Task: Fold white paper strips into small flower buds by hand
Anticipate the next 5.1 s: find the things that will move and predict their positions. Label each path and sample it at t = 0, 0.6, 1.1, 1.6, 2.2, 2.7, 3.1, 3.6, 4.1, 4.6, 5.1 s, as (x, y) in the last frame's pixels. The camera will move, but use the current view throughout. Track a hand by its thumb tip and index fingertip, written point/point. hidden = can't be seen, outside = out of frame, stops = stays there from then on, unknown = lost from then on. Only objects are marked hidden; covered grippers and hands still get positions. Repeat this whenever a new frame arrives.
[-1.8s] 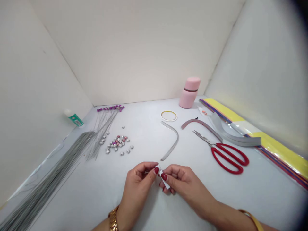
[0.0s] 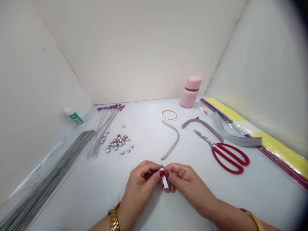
white paper strip: (164, 178) (161, 173) (161, 173) (159, 171) (159, 173) (161, 172) (161, 169) (162, 169) (163, 172) stops
left hand: (162, 172)/(164, 173) (159, 168)/(160, 171) (161, 170)/(162, 169) (160, 172)/(160, 171) (158, 167)/(158, 173) (161, 169)/(163, 173) (165, 173)/(164, 172) (165, 173)/(166, 168) (166, 174)/(167, 172) (167, 175)/(169, 172) (167, 176)/(169, 173)
right hand: (164, 172)/(160, 180) (162, 175)/(162, 179) (163, 174)/(163, 180) (164, 173)/(161, 179) (163, 177)/(161, 179) (163, 174)/(165, 177) (164, 171)/(166, 175) (164, 173)/(164, 173) (166, 171)/(166, 173) (167, 173)/(172, 175) (166, 173)/(172, 176)

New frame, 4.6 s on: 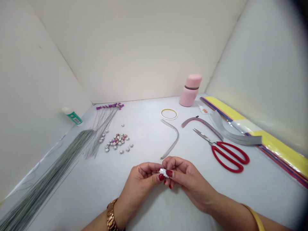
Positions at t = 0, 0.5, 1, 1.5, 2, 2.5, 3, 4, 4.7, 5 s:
left hand: (166, 174)/(169, 171) (166, 175)/(169, 172) (167, 176)/(169, 175) (165, 173)/(164, 170) (166, 176)/(164, 175) (161, 171)/(163, 175) (161, 176)/(165, 181) (164, 175)/(166, 183) (162, 170)/(161, 178) (162, 170)/(161, 178)
right hand: (167, 172)/(171, 174) (166, 172)/(172, 175) (163, 171)/(169, 170) (165, 168)/(167, 177) (164, 171)/(167, 178) (165, 170)/(165, 179) (165, 167)/(164, 178) (164, 171)/(164, 175) (162, 180)/(165, 179) (162, 181)/(165, 180)

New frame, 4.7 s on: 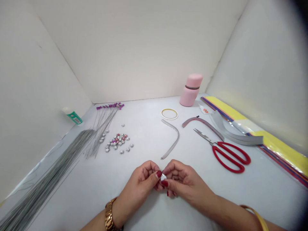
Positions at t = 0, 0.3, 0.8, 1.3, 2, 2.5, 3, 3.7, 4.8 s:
left hand: (163, 170)/(161, 178) (163, 170)/(161, 178) (161, 171)/(161, 178) (159, 176)/(165, 181) (162, 170)/(161, 179) (158, 168)/(162, 173) (164, 175)/(167, 172) (164, 172)/(166, 174) (166, 174)/(166, 175)
right hand: (163, 180)/(165, 179) (162, 182)/(165, 180) (164, 182)/(168, 183) (164, 168)/(160, 185) (163, 170)/(160, 188) (163, 174)/(167, 187) (165, 170)/(167, 177) stops

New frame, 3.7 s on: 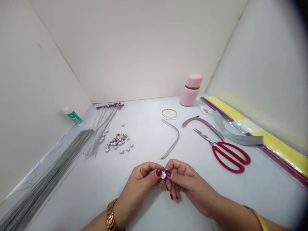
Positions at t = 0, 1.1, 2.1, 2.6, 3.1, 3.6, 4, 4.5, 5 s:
left hand: (165, 172)/(166, 175) (166, 174)/(166, 176) (162, 168)/(162, 164) (162, 170)/(163, 166) (161, 168)/(164, 167) (163, 171)/(165, 170) (161, 169)/(163, 167) stops
right hand: (166, 170)/(169, 177) (165, 169)/(168, 179) (167, 175)/(165, 176) (169, 174)/(167, 181) (167, 172)/(165, 179) (166, 172)/(166, 179) (165, 174)/(164, 178) (165, 172)/(165, 171) (164, 172)/(166, 174)

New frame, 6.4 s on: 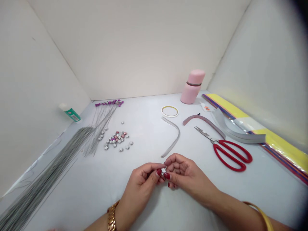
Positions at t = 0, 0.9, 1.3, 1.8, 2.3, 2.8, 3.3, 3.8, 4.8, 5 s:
white paper strip: (163, 172) (162, 171) (163, 172) (163, 171) (163, 170) (163, 176) (163, 171) (164, 169) (172, 175) (172, 172)
left hand: (163, 170)/(167, 169) (163, 169)/(167, 168) (163, 171)/(167, 169) (163, 170)/(167, 168) (164, 170)/(168, 166) (166, 171)/(171, 168) (163, 169)/(168, 166) (165, 176)/(165, 167) (176, 180)/(178, 182) (176, 175)/(180, 178)
right hand: (164, 173)/(166, 168) (165, 168)/(164, 167) (165, 169)/(163, 168) (165, 167)/(162, 166) (165, 166)/(162, 165) (163, 169)/(163, 168) (164, 168)/(167, 177) (166, 164)/(167, 174) (176, 169)/(171, 183) (179, 171)/(175, 185)

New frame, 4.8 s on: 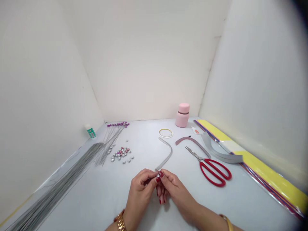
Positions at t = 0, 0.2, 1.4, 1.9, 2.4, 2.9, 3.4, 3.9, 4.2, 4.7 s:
white paper strip: (158, 175) (158, 173) (156, 177) (156, 181) (156, 180) stops
left hand: (159, 176)/(161, 180) (159, 173)/(163, 177) (154, 179)/(158, 179) (152, 182)/(152, 189) (153, 181)/(155, 189) (155, 182)/(156, 192) (153, 177)/(155, 186) (155, 175)/(157, 186) (154, 177)/(157, 186) (153, 178)/(151, 189)
right hand: (160, 170)/(158, 183) (162, 171)/(160, 184) (158, 173)/(157, 186) (157, 175)/(159, 190) (158, 174)/(160, 191) (157, 175)/(159, 192) (157, 178)/(159, 188) (157, 179)/(158, 189) (157, 180)/(159, 188) (159, 179)/(157, 185)

